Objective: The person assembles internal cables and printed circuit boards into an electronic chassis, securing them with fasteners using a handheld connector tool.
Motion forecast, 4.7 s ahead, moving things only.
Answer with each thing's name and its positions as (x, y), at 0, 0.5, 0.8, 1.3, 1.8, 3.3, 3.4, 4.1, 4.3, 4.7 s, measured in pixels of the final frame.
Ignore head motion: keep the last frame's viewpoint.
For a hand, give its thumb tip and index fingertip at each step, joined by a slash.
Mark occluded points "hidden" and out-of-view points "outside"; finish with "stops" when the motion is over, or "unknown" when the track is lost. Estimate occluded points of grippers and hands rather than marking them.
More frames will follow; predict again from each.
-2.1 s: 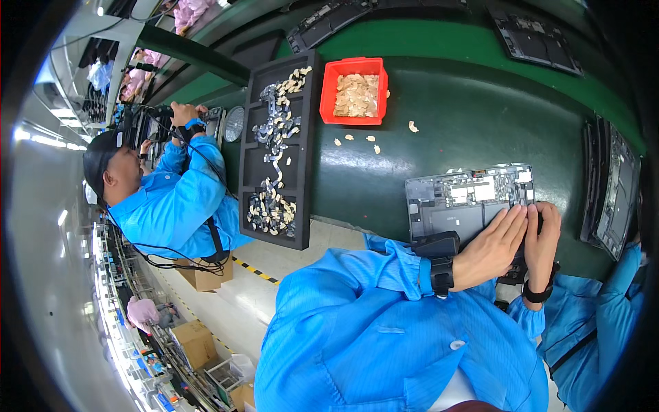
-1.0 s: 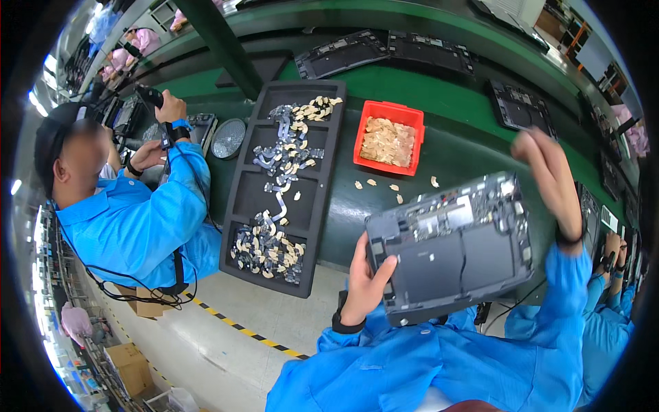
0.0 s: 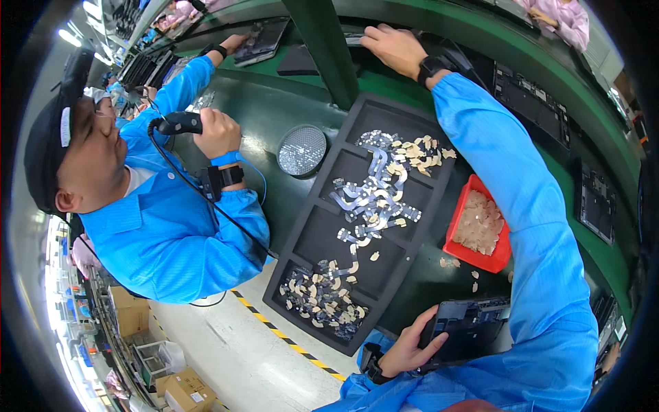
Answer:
open dark laptop chassis: (472, 328) (473, 325) (476, 321) (470, 323) (454, 321) (580, 156) (576, 142) (523, 116) stops
open dark laptop chassis: (355, 39) (370, 43) (370, 43) (370, 43) hidden hidden hidden hidden hidden hidden
open dark laptop chassis: (530, 101) (530, 101) (530, 101) (530, 101) (477, 80) (526, 366) (519, 367) (512, 312) stops
open dark laptop chassis: (595, 202) (595, 202) (593, 201) (615, 224) (605, 208) stops
left hand: (444, 337)/(437, 304) (434, 333)/(424, 300) (438, 329)/(433, 296) (433, 327)/(428, 293) (423, 328)/(411, 295) (567, 150)/(559, 125) (563, 121)/(555, 103) (484, 104)/(470, 94) (377, 192)/(371, 180) (380, 190)/(380, 172)
right hand: (375, 47)/(367, 41) (419, 96)/(406, 77) (554, 185)/(560, 164) (594, 197)/(594, 185) (493, 91)/(504, 96) (528, 405)/(549, 388) (525, 402)/(547, 384) (532, 349)/(549, 333) (532, 348)/(549, 333) (540, 346)/(555, 332)

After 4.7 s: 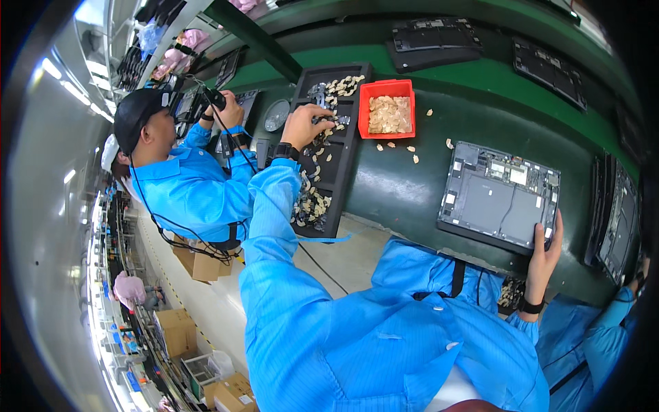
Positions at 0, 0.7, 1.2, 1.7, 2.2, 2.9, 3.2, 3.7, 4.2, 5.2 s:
black flex cable with small board: (329, 119) (478, 229) (481, 233) (444, 226) (480, 213) (493, 222) (470, 206) (504, 220) (522, 221) (497, 221)
left hand: (330, 123)/(328, 112) (469, 222)/(473, 212) (473, 250)/(479, 239) (434, 232)/(438, 226) (461, 200)/(466, 181) (488, 216)/(492, 203) (463, 205)/(465, 194) (361, 57)/(358, 47) (363, 64)/(350, 53) (489, 221)/(495, 202)
right hand: (541, 225)/(555, 209) (477, 239)/(476, 223) (478, 249)/(476, 243) (446, 241)/(440, 235) (483, 225)/(478, 210) (498, 225)/(493, 212) (477, 214)/(471, 202) (510, 228)/(504, 215) (527, 230)/(523, 219) (502, 227)/(497, 211)

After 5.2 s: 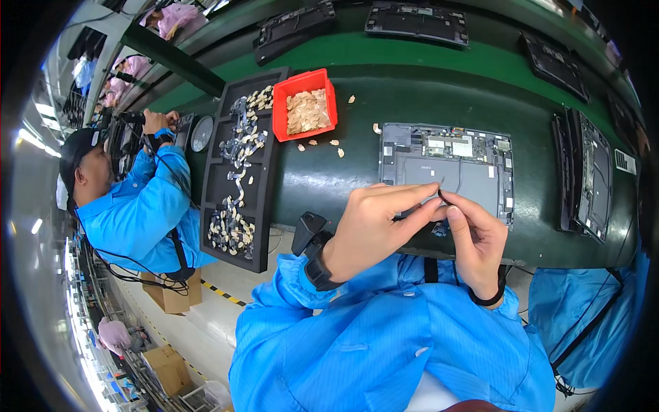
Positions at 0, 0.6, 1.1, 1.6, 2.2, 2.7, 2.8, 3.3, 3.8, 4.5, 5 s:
open dark laptop chassis: (446, 173) (446, 173) (446, 173) (446, 173) (447, 205) (446, 205) (446, 206) (446, 206) (446, 206) (456, 206) (458, 206)
black flex cable with small board: (442, 204) (402, 202) (419, 167) (521, 200) (489, 184) (481, 188) (481, 188) (481, 188) (480, 189) (498, 189) (503, 191)
left hand: (431, 206)/(434, 183) (370, 167)/(370, 160) (416, 182)/(421, 189) (462, 176)/(475, 146) (450, 198)/(467, 177) (444, 203)/(459, 184) (444, 203)/(459, 184) (444, 204)/(459, 184) (449, 200)/(464, 182) (488, 199)/(494, 186) (493, 201)/(498, 187)
right hand: (450, 210)/(440, 192) (415, 207)/(406, 191) (417, 204)/(424, 170) (517, 192)/(511, 184) (488, 181)/(487, 181) (480, 183)/(479, 184) (481, 184)/(479, 185) (480, 185)/(478, 185) (478, 184)/(477, 185) (503, 178)/(503, 175) (523, 184)/(522, 177)

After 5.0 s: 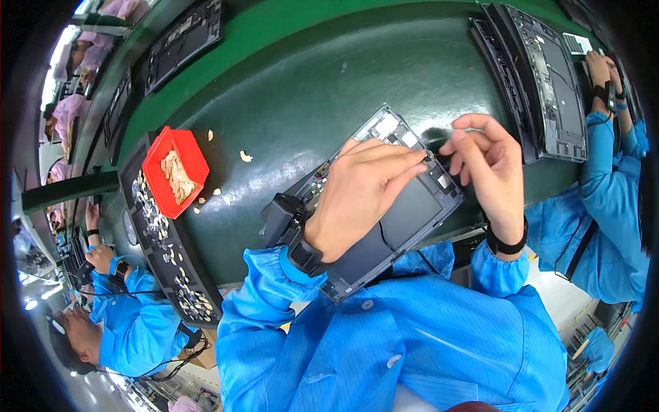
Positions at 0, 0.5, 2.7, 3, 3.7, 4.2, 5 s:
open dark laptop chassis: (373, 204) (373, 202) (346, 98) (292, 46) (241, 30) outside (168, 60)
open dark laptop chassis: (118, 103) (118, 103) (172, 69) (183, 58) (142, 49) (114, 102) (335, 161)
left hand: (419, 178)/(420, 156) (414, 179)/(417, 167) (161, 71)/(136, 91) (154, 72)/(155, 89) (112, 80)/(119, 75) (82, 140)/(95, 129) (269, 132)/(287, 123)
right hand: (455, 136)/(452, 125) (461, 141)/(458, 128) (460, 90)/(456, 78) (413, 27)/(409, 18) outside outside (611, 80)/(604, 60)

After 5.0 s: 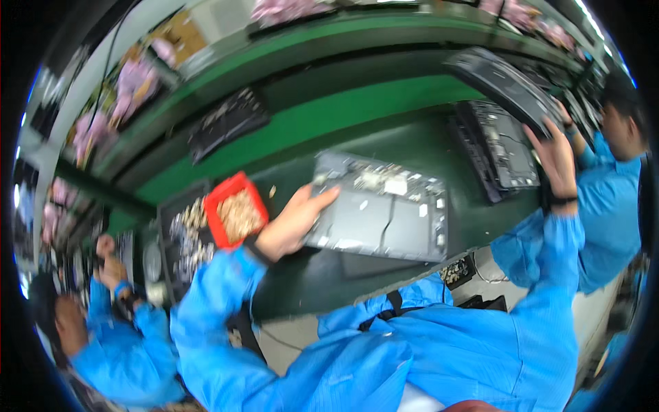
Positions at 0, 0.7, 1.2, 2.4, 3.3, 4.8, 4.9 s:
open dark laptop chassis: (379, 209) (390, 198) stops
black flex cable with small board: hidden (191, 233) (175, 221) (325, 256) (324, 243) (346, 259) (348, 256)
left hand: (338, 187)/(342, 188) (198, 236)/(190, 226) (173, 216)/(169, 212) (310, 243)/(305, 233) (313, 242)/(310, 232) (247, 229)/(235, 219) (242, 228)/(227, 217)
right hand: (545, 120)/(540, 109) (495, 210)/(485, 209) (417, 221)/(408, 223) (336, 258)/(337, 262) (332, 248)/(325, 240) (350, 267)/(349, 261) (352, 264)/(351, 258)

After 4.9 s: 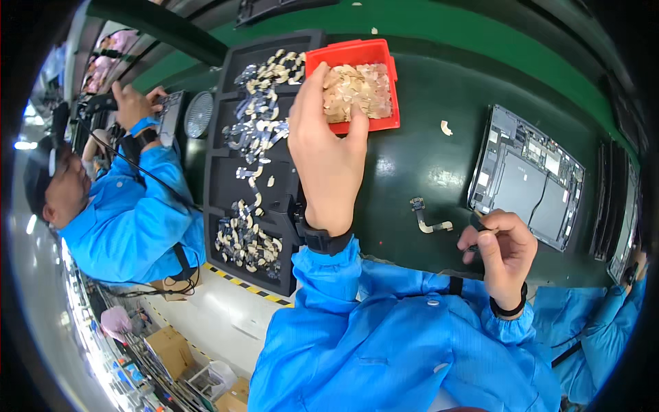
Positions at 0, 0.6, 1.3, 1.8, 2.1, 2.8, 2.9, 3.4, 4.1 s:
black flex cable with small board: (477, 225) (490, 244) (524, 243) (533, 226) (526, 224) (473, 188) (469, 188) (451, 198) (464, 182)
left hand: (352, 111)/(335, 86) (445, 170)/(395, 132) (439, 115)/(425, 124) (496, 86)/(491, 57) (534, 214)/(537, 181) (465, 209)/(473, 187) (458, 214)/(469, 191) (449, 220)/(451, 208) (466, 176)/(457, 167)
right hand: (477, 238)/(479, 229) (491, 254)/(493, 249) (524, 251)/(526, 244) (535, 238)/(531, 226) (528, 220)/(519, 206) (479, 211)/(473, 198) (476, 214)/(470, 200) (468, 222)/(458, 213) (480, 192)/(480, 168)

